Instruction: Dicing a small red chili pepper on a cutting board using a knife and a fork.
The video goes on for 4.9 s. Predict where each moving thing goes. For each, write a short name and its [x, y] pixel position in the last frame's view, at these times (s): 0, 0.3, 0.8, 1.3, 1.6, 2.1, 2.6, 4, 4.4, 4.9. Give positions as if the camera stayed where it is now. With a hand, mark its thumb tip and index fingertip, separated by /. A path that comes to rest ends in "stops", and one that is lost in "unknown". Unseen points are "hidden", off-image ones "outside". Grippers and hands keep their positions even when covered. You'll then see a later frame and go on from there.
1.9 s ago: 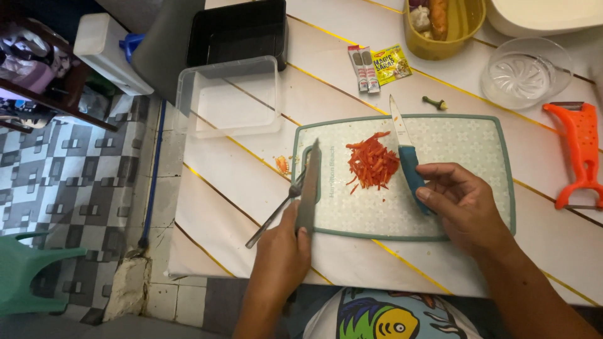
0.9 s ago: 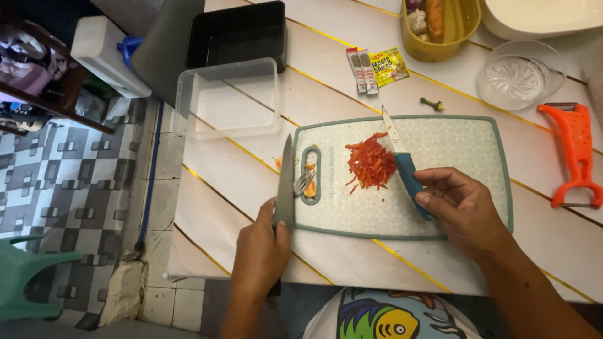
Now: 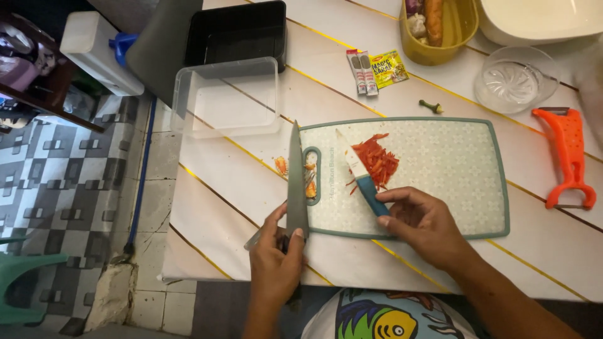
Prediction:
large black-handled kitchen knife: [297, 202] [311, 208] [306, 211] [309, 213] [308, 212] [308, 210] [310, 212] [314, 210] [314, 207] [322, 203]
blue-handled paring knife: [365, 183] [347, 195] [435, 165] [452, 159] stops
pile of red chili strips: [377, 161] [377, 161] [377, 161] [377, 161] [377, 161] [353, 170] [374, 175] [370, 171] [357, 170] [354, 168]
left hand: [297, 233]/[288, 203] [308, 236]/[304, 210] [315, 234]/[298, 201] [311, 223]/[303, 206] [308, 222]/[302, 208] [308, 221]/[304, 208] [310, 223]/[304, 208] [315, 228]/[307, 205] [313, 226]/[307, 206] [320, 231]/[317, 205]
right hand: [380, 221]/[376, 201] [363, 231]/[359, 213] [442, 205]/[448, 182] [465, 191]/[469, 167] [396, 203]/[394, 162] [352, 171]/[352, 170] [351, 195]/[349, 158] [361, 180]/[356, 159] [356, 168]/[352, 161] [352, 163]/[357, 165]

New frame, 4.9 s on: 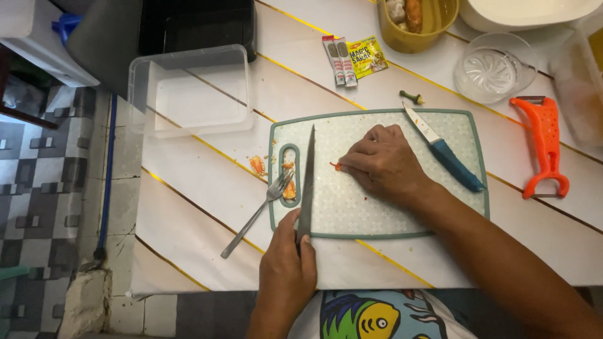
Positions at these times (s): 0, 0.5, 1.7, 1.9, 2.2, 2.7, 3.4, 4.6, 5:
large black-handled kitchen knife: [306, 207] [317, 201] [318, 213] [317, 212] [315, 212] [316, 211] stops
pile of red chili strips: [339, 167] [334, 164] [358, 163] [348, 166] [347, 164] [337, 164] [358, 161] [351, 163] [336, 164]
left hand: [306, 238]/[301, 210] [314, 238]/[309, 199] [315, 239]/[308, 205] [314, 238]/[307, 206] [313, 236]/[306, 206] [314, 238]/[309, 206] [314, 236]/[309, 205] [319, 236]/[310, 204] [320, 236]/[311, 203]
right hand: [338, 163]/[343, 164] [334, 159]/[347, 165] [351, 185]/[350, 146] [336, 187]/[335, 153] [340, 169]/[336, 155] [333, 167]/[335, 163] [350, 173]/[344, 144] [339, 178]/[342, 155] [336, 165]/[334, 161]

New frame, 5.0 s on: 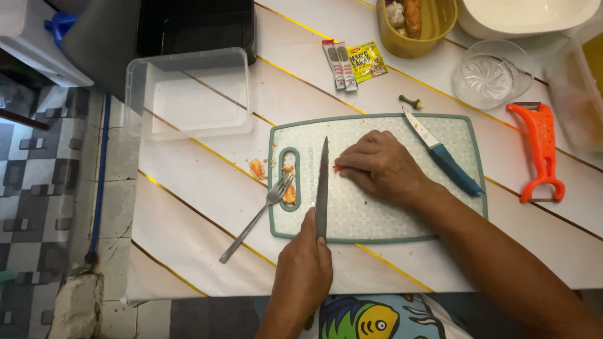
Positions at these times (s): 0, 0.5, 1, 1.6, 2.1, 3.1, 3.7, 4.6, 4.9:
large black-handled kitchen knife: [321, 213] [321, 213] [321, 214] [321, 209] [322, 208] [332, 192] stops
left hand: [322, 240]/[313, 207] [322, 241]/[312, 208] [322, 240]/[312, 207] [320, 239]/[312, 205] [319, 241]/[318, 237] [323, 251]/[325, 198] stops
right hand: [339, 169]/[336, 165] [341, 167]/[349, 164] [340, 167]/[338, 160] [340, 168]/[338, 160] [339, 165]/[336, 161] [340, 161]/[344, 168] stops

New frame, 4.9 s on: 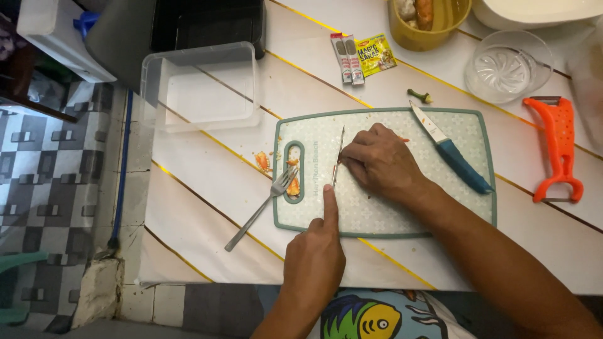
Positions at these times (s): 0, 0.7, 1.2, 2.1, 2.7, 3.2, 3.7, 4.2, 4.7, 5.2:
pile of red chili strips: [341, 158] [342, 158] [345, 155] [347, 155] [347, 155] [349, 153] [349, 154] [350, 155] [369, 157] [368, 157]
left hand: [325, 242]/[328, 189] [325, 241]/[328, 188] [328, 231]/[325, 182] [331, 231]/[326, 184] [324, 237]/[331, 186] [325, 237]/[330, 187] [328, 230]/[329, 181] [328, 231]/[335, 178] [331, 225]/[331, 180] [333, 227]/[332, 180]
right hand: [345, 154]/[344, 161] [343, 155]/[344, 159] [347, 155]/[346, 158] [349, 156]/[348, 157] [351, 153]/[351, 162] [354, 152]/[354, 160] [354, 155]/[353, 159] [354, 152]/[354, 159] [356, 162]/[357, 143] [364, 165]/[360, 148]

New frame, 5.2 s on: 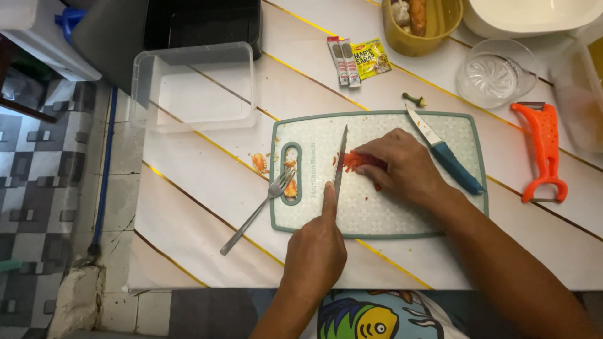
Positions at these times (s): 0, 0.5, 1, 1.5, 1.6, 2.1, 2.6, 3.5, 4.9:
pile of red chili strips: [363, 162] [355, 163] [349, 161] stops
right hand: [359, 169]/[356, 153] [351, 168]/[348, 157] [349, 162]/[349, 162] [349, 166]/[352, 161] [350, 164]/[356, 163] [351, 159]/[349, 161] [352, 159]/[350, 162] [353, 156]/[352, 163] [348, 161]/[352, 163]

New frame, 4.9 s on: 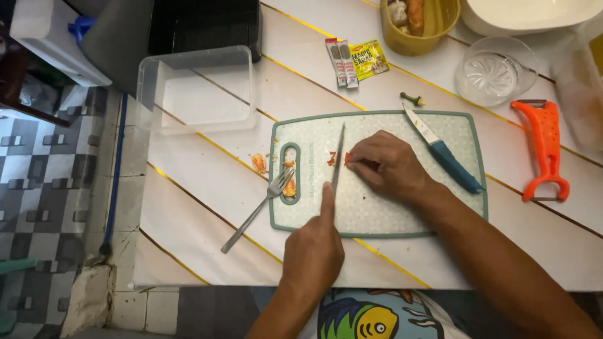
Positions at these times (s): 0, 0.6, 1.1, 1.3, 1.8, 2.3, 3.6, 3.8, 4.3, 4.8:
large black-handled kitchen knife: [334, 191] [341, 184] [342, 191] [342, 193] [332, 195] [341, 194] [346, 181] [346, 183] [344, 189] [342, 189]
pile of red chili strips: [349, 159] [350, 161] [353, 162] [353, 162] [352, 163] [352, 161] [355, 159] [368, 161] [378, 165] [372, 159]
left hand: [328, 230]/[327, 185] [329, 234]/[335, 182] [334, 232]/[334, 185] [331, 236]/[335, 188] [327, 231]/[325, 186] [329, 236]/[333, 189] [332, 233]/[340, 180] [331, 232]/[337, 180] stops
right hand: [346, 162]/[350, 163] [350, 161]/[351, 165] [352, 161]/[350, 163] [352, 162]/[351, 163] [355, 161]/[351, 164] [352, 161]/[351, 163] [354, 160]/[356, 162] [349, 170]/[350, 155] [364, 197]/[363, 140] [364, 168]/[363, 146]

